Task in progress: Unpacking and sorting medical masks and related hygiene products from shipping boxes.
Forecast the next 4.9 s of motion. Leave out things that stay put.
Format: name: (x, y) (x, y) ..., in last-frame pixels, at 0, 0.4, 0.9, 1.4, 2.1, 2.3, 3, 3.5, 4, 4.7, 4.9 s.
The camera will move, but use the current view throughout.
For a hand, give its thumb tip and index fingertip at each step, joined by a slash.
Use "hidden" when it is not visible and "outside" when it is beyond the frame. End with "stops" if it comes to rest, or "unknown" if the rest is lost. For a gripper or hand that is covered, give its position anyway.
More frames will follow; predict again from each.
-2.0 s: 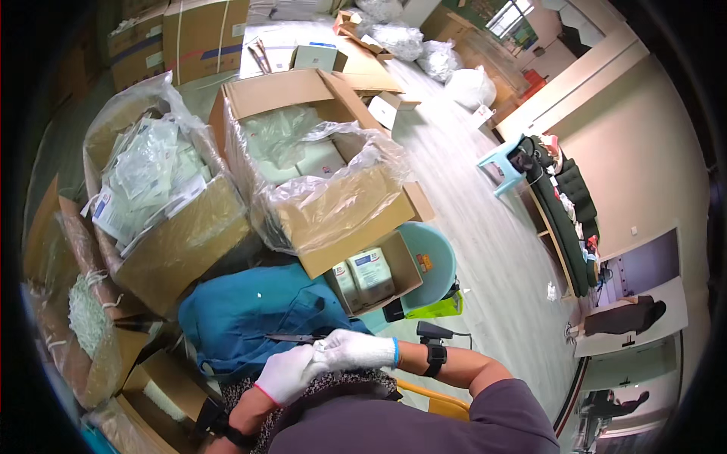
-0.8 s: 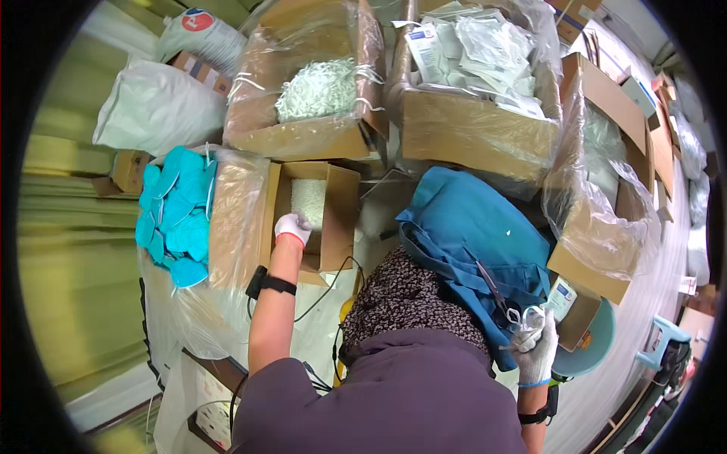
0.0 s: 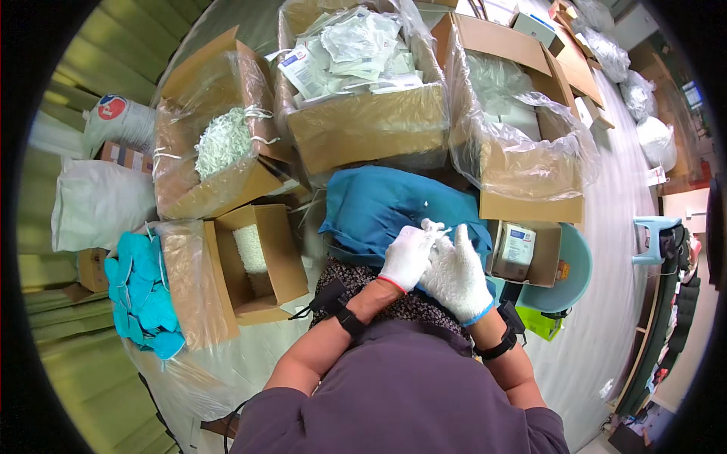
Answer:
black-handled scissors: (429, 261) (429, 261) (436, 263) (458, 262) (459, 282) (447, 290) (446, 305) (475, 302) (528, 238) (507, 248) (507, 248)
blue cloth apron: (398, 216) (398, 216) (398, 216) (413, 239) (408, 257) (405, 250) (389, 239) (419, 253) (417, 259) stops
bunch of white elastic straps: (435, 235) (307, 173) (239, 158) hidden hidden hidden hidden hidden hidden hidden hidden
left hand: (432, 241)/(428, 226) (300, 160)/(317, 177) (264, 169)/(249, 156) (375, 249)/(381, 242) (335, 322)/(335, 315) (329, 258)/(322, 275) (293, 182)/(282, 183) (385, 299)/(402, 277) (375, 270)/(378, 246) (374, 269)/(379, 247) unknown
right hand: (466, 224)/(422, 223) (459, 260)/(428, 261) (448, 280)/(458, 259) (455, 277)/(459, 271) (446, 307)/(450, 294) (448, 306)/(451, 282) (432, 320)/(432, 313) (459, 317)/(457, 301) (514, 250)/(520, 251) (505, 238)/(510, 238) (512, 249)/(515, 249)

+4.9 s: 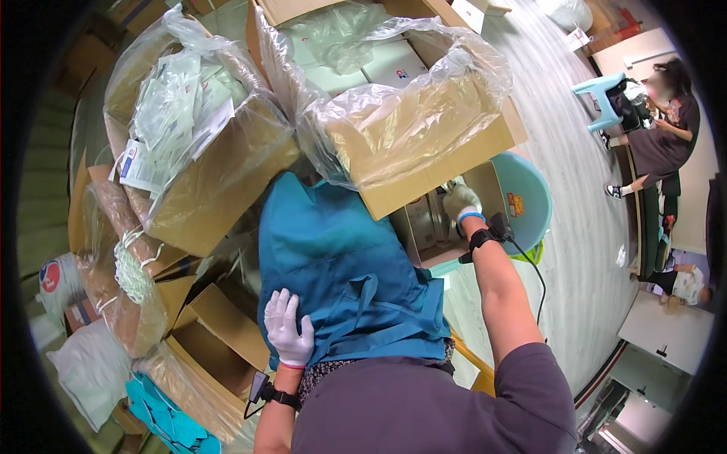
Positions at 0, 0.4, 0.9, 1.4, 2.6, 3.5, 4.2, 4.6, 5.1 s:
black-handled scissors: (436, 216) (436, 216) (436, 216) (436, 216) (459, 231) (442, 208) stops
white plastic mask packets: hidden hidden hidden (462, 184) (331, 290) (341, 285) (378, 232) (296, 289) (346, 287)
right hand: (455, 195)/(458, 191) (443, 194)/(447, 181) (448, 195)/(452, 187) (453, 200)/(456, 184) (457, 215)/(455, 218) (425, 278)/(416, 277) (407, 203)/(412, 204) (354, 287)/(370, 311) (388, 268)/(392, 290)

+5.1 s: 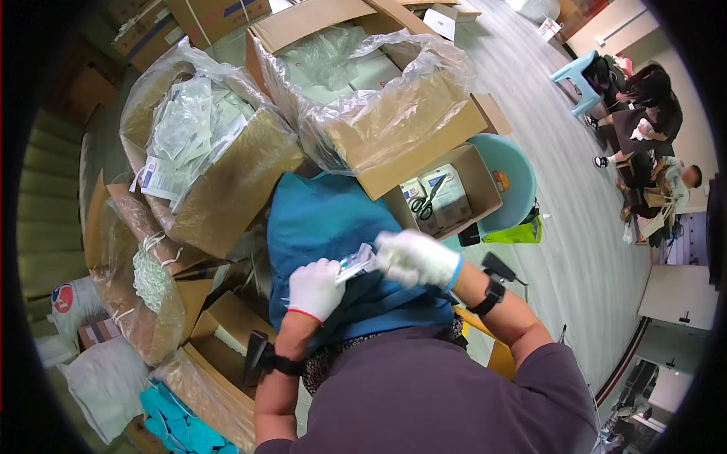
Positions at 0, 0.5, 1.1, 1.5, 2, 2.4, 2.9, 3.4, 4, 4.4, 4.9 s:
black-handled scissors: (427, 200) (426, 199) (425, 198) (387, 285) (366, 276) (388, 285) (441, 197) (435, 202) stops
white plastic mask packets: (352, 266) (348, 267) (338, 269) (310, 240) (321, 256) (328, 275) (318, 280) (352, 289) (350, 259) (348, 280) (356, 257)
left hand: (344, 277)/(336, 273) (346, 273)/(340, 269) (331, 288)/(329, 276) (305, 248)/(300, 239) (337, 258)/(333, 254) (335, 276)/(334, 275) (316, 280)/(314, 272) (353, 281)/(345, 273) (377, 270)/(368, 274) (306, 273)/(314, 286) (314, 267)/(333, 260)
right hand: (386, 237)/(392, 258) (418, 202)/(430, 193) (428, 186)/(425, 187) (397, 316)/(390, 293) (374, 275)/(366, 280) (396, 302)/(389, 285) (442, 200)/(449, 194) (362, 249)/(344, 232) (335, 211)/(341, 212) (379, 185)/(341, 201) (404, 246)/(405, 254)

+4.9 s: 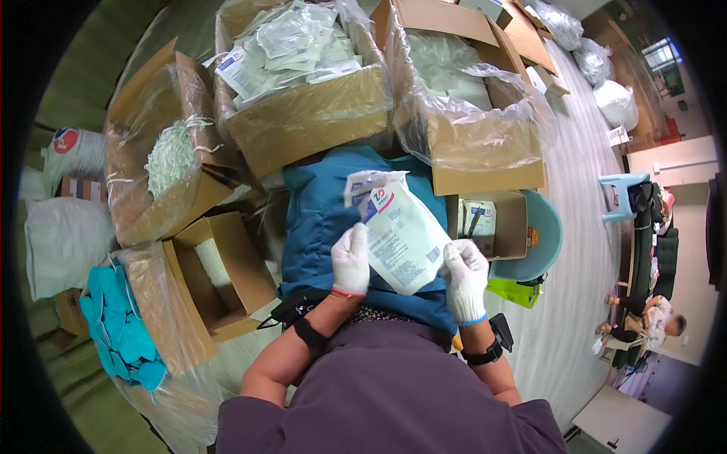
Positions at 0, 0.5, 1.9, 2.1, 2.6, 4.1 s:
white plastic mask packets: (400, 235) (416, 269) (452, 181) (383, 187) (282, 11) (307, 27)
stack of teal masks: hidden (367, 239) (373, 232) (383, 239) (383, 239) (392, 254)
teal folded masks: hidden hidden hidden hidden (416, 231) (478, 218)
left hand: (355, 225)/(372, 229) (338, 201)/(387, 206) (408, 251)/(399, 190) (391, 215)/(390, 199) (289, 54)/(281, 51) (372, 252)/(372, 246)
right hand: (449, 245)/(446, 252) (458, 258)/(462, 267) (474, 205)/(470, 201) (435, 209)/(431, 221) (490, 218)/(484, 219) (491, 227)/(492, 212)

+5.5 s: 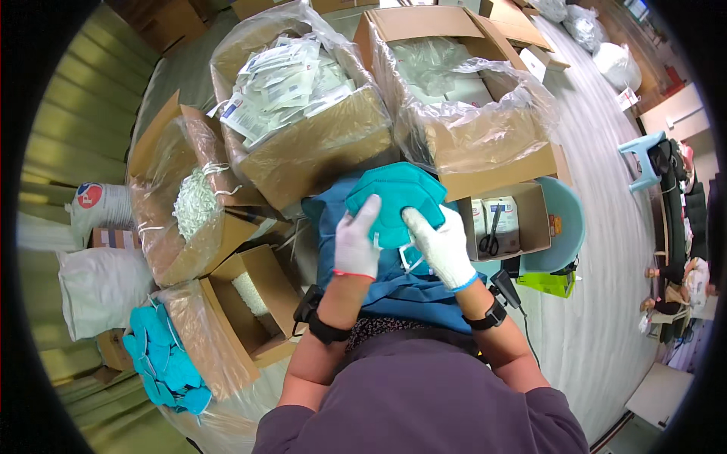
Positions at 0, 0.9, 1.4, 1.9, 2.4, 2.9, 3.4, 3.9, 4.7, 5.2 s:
stack of teal masks: (395, 202) (401, 207) (394, 201) (380, 188) (373, 189) (356, 185) (366, 194) (374, 200) (310, 204) (318, 198)
white elastic mask straps: (398, 252) (406, 235) (399, 231) (406, 224) (411, 237) (374, 234) (384, 257) (392, 227) (340, 225) (335, 256)
left hand: (383, 201)/(390, 189) (374, 189)/(392, 189) (368, 192)/(383, 193) (349, 185)/(368, 192) (345, 185)/(366, 187) (326, 170)/(347, 172) (337, 184)/(340, 174) (394, 208)/(389, 192) (334, 227)/(335, 214) (299, 203)/(309, 201)
right hand: (409, 214)/(402, 209) (421, 228)/(415, 225) (407, 236)/(404, 227) (439, 245)/(434, 255) (444, 250)/(436, 262) (453, 235)/(463, 207) (395, 250)/(375, 244) (413, 167)/(401, 164) (341, 143)/(323, 153) (338, 208)/(327, 227)

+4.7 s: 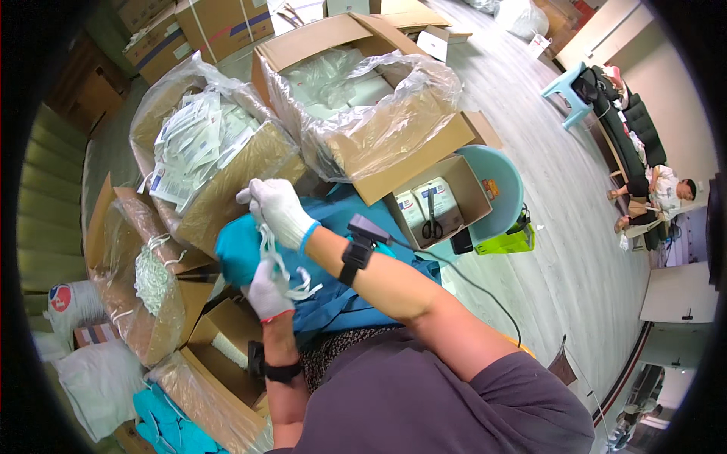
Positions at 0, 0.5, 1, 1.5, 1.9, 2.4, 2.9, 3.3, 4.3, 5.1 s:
stack of teal masks: (241, 247) (251, 240) (291, 258) (288, 263) (300, 262) (298, 262) (292, 285) (300, 252) (279, 285) (194, 385)
white elastic mask straps: (278, 259) (287, 288) (290, 287) (293, 286) (296, 285) (301, 292) (316, 292) (330, 292) (352, 332) (381, 276)
left hand: (276, 261)/(273, 249) (241, 248)/(251, 244) (278, 251)/(277, 256) (272, 237)/(271, 256) (281, 235)/(281, 253) (276, 234)/(276, 251) (302, 261)/(299, 282) (256, 267)/(283, 252) (262, 256)/(269, 272) (193, 398)/(203, 406)
right hand: (256, 183)/(243, 197) (271, 243)/(267, 263) (289, 306)/(284, 304) (276, 305)/(287, 307) (299, 303)/(309, 308) (371, 267)/(378, 279) (319, 254)/(316, 242) (316, 235)/(322, 237) (357, 319)/(369, 327) (362, 250)/(375, 249)

